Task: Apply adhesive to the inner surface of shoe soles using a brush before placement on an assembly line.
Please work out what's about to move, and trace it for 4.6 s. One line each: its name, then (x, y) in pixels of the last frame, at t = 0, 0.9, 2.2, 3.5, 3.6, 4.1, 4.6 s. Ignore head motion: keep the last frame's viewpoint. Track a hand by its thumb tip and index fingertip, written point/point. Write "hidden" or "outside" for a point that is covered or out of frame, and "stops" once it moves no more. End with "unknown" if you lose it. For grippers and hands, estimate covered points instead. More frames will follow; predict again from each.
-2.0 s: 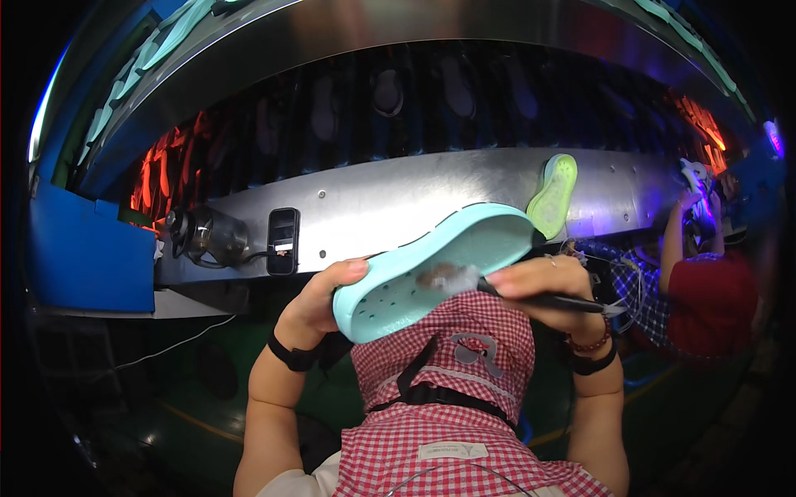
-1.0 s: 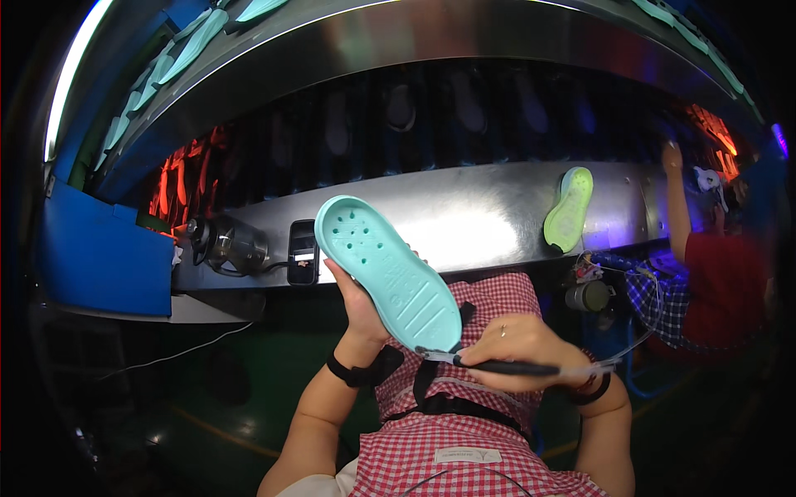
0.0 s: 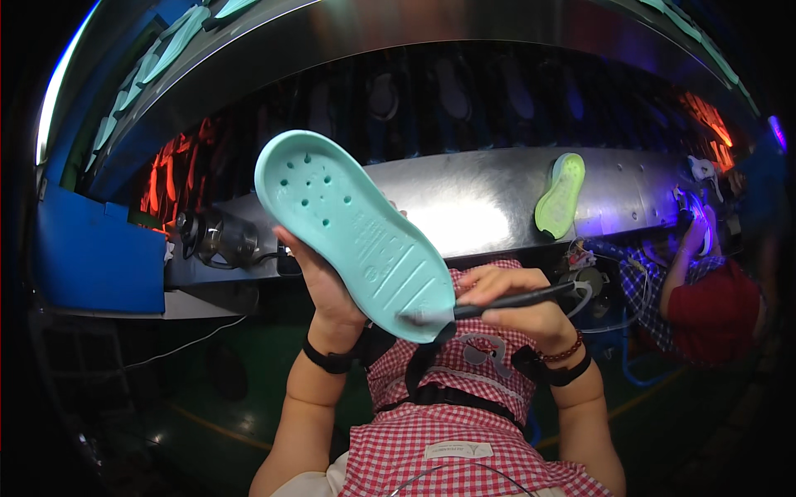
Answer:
black-handled glue brush: (488, 304) (473, 310) (521, 297) (551, 245) (561, 247) (553, 240) (568, 255)
turquoise shoe sole: (361, 239) (408, 187) (426, 277) outside outside stops
left hand: (273, 230)/(356, 189) (346, 235)/(395, 201) (394, 268)/(416, 263) outside outside outside outside
right hand: (480, 330)/(471, 311) (471, 328)/(458, 308) (515, 311)/(499, 298) (571, 249)/(561, 236) (577, 250)/(567, 238) (564, 243)/(555, 232) (578, 256)/(570, 248)

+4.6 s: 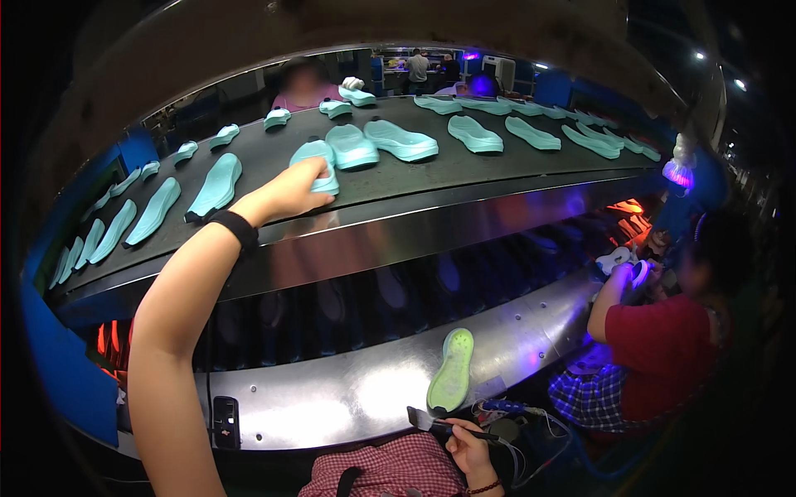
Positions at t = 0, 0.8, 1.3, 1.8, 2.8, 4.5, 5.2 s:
black-handled glue brush: (448, 427) (448, 433) (361, 418) (375, 476) (362, 466) (354, 479) (363, 463)
turquoise shoe sole: (315, 168) (305, 375) (345, 451) (325, 436) (339, 451) (303, 437) (263, 421)
left hand: (328, 201)/(322, 179) (263, 403)/(318, 395) (300, 433)/(348, 428) (281, 422)/(327, 415) (291, 431)/(338, 424) (252, 426)/(303, 409) (210, 423)/(265, 397)
right hand: (457, 427)/(450, 421) (450, 440)/(451, 424) (359, 421)/(356, 412) (371, 482)/(362, 471) (355, 468)/(347, 458) (356, 485)/(343, 476) (355, 473)/(348, 459)

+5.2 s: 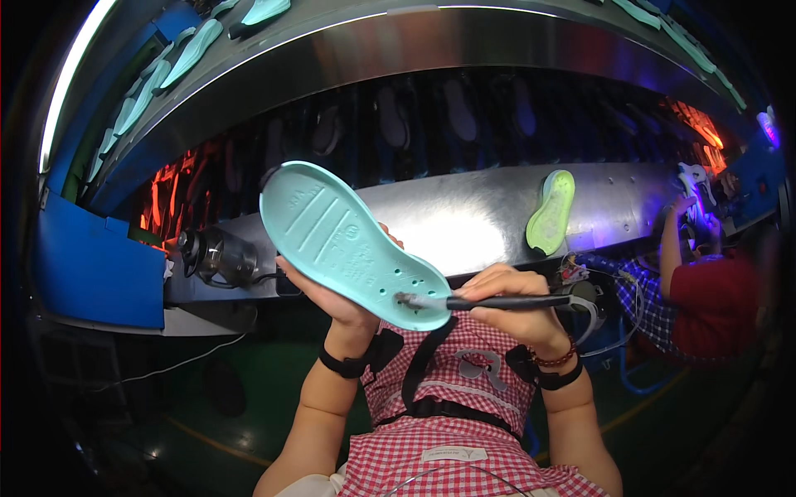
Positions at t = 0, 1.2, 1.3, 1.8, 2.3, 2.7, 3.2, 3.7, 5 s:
black-handled glue brush: (480, 303) (464, 312) (465, 312) (467, 309) (469, 307) (474, 297) (479, 343) (479, 335) (441, 321)
turquoise shoe sole: (351, 248) (358, 257) (360, 258) (365, 255) (368, 253) (383, 211) (446, 234) (452, 290) (383, 271)
left hand: (275, 260)/(358, 213) (290, 261)/(359, 223) (294, 259)/(361, 223) (300, 253)/(367, 222) (303, 252)/(367, 221) (340, 273)/(417, 224) (380, 259)/(425, 256) (408, 281)/(440, 293) (326, 258)/(393, 236)
right hand: (467, 318)/(463, 297) (458, 321)/(453, 304) (460, 322)/(453, 305) (463, 318)/(456, 300) (464, 316)/(457, 298) (473, 305)/(470, 286) (475, 362)/(461, 348) (487, 354)/(470, 339) (435, 324)/(428, 309)

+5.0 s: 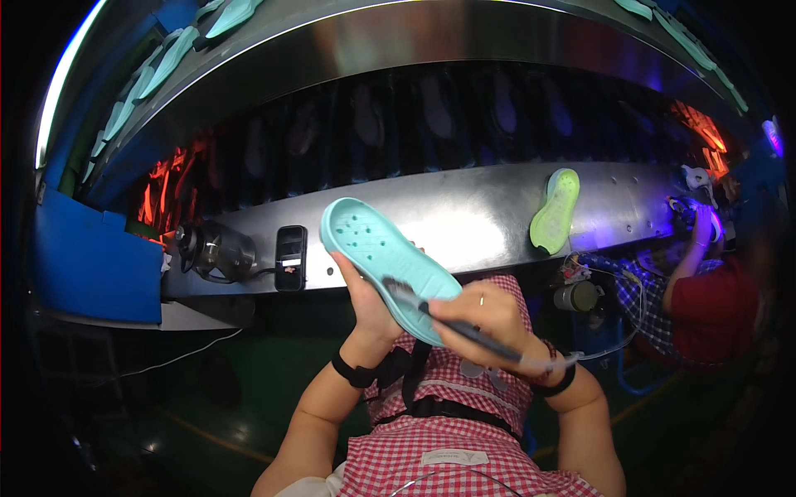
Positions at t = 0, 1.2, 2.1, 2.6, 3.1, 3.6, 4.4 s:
black-handled glue brush: (450, 323) (478, 316) (469, 314) (493, 325) (521, 320) (473, 291) (482, 308)
turquoise shoe sole: (391, 268) (354, 245) (405, 194) (460, 274) (439, 286) (444, 257) (420, 235)
left hand: (331, 254)/(401, 232) (268, 241)/(356, 192) (342, 235)/(392, 210) (421, 255)/(448, 264) (411, 268)/(433, 279) (396, 255)/(431, 253) (358, 236)/(396, 228)
right hand: (444, 326)/(438, 311) (482, 333)/(471, 315) (466, 339)/(454, 320) (496, 348)/(476, 338) (516, 325)/(499, 319) (470, 303)/(457, 289) (493, 311)/(481, 292)

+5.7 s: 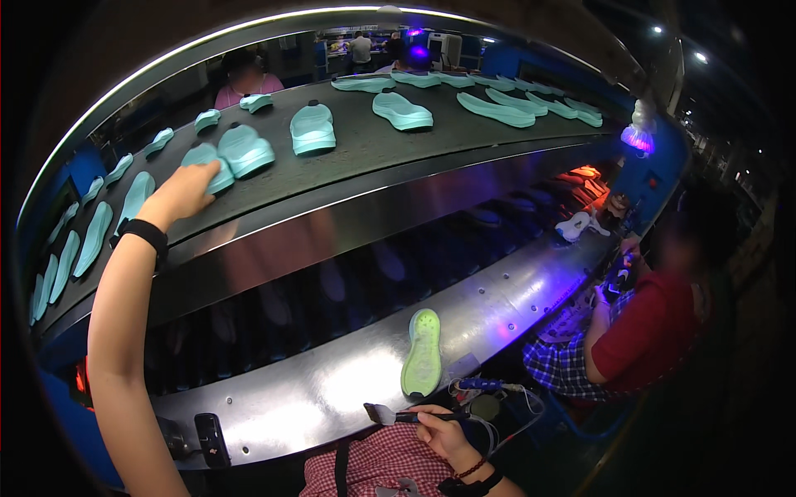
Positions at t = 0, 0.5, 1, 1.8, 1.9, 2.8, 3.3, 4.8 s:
black-handled glue brush: (413, 417) (419, 409) (386, 428) (337, 471) (349, 485) outside (337, 475) outside
turquoise shoe sole: (206, 168) (225, 206) (290, 435) (299, 440) (296, 445) (251, 443) (248, 427) (275, 467)
turquoise shoe sole: (246, 149) (296, 153) (296, 153) (296, 153) hidden hidden hidden hidden
left hand: (207, 197)/(212, 173) (227, 206)/(215, 212) (240, 426)/(303, 420) (256, 440)/(292, 422) (249, 442)/(287, 426) (204, 453)/(238, 419) (215, 456)/(249, 422) (215, 443)/(254, 446)
right hand: (421, 416)/(412, 409) (419, 416)/(416, 400) (394, 433)/(383, 418) (332, 479)/(322, 469) (348, 491)/(337, 483) outside/(326, 492) (342, 484)/(328, 473) outside

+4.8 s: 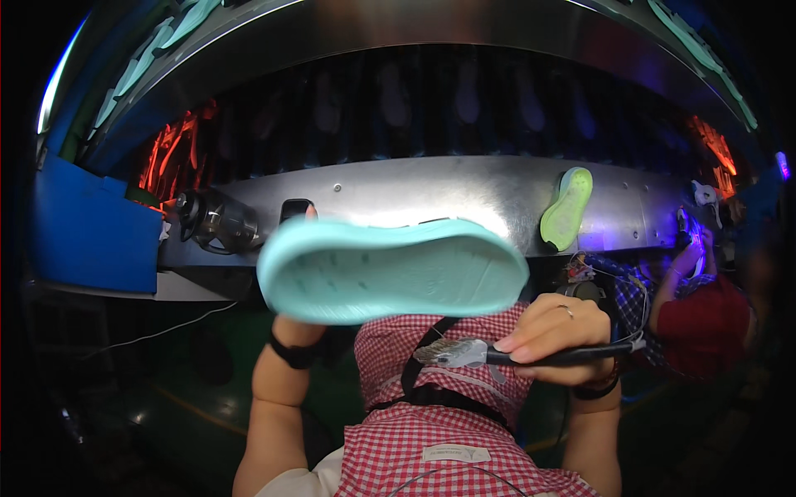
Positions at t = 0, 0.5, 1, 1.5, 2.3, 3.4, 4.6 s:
black-handled glue brush: (516, 357) (466, 350) (480, 305) (474, 299) (474, 337) (517, 311) (536, 238)
turquoise shoe sole: (393, 271) (385, 249) (372, 240) (410, 207) (427, 184) (434, 269) outside
left hand: (327, 221)/(390, 231) (324, 231)/(396, 213) (295, 229)/(378, 195) (345, 244)/(415, 211) (361, 212)/(413, 198) (406, 258)/(425, 246) outside
right hand: (516, 370)/(515, 356) (456, 355)/(449, 339) (468, 321)/(462, 296) (477, 307)/(466, 289) (465, 357)/(457, 339) (512, 324)/(499, 308) (547, 249)/(542, 228)

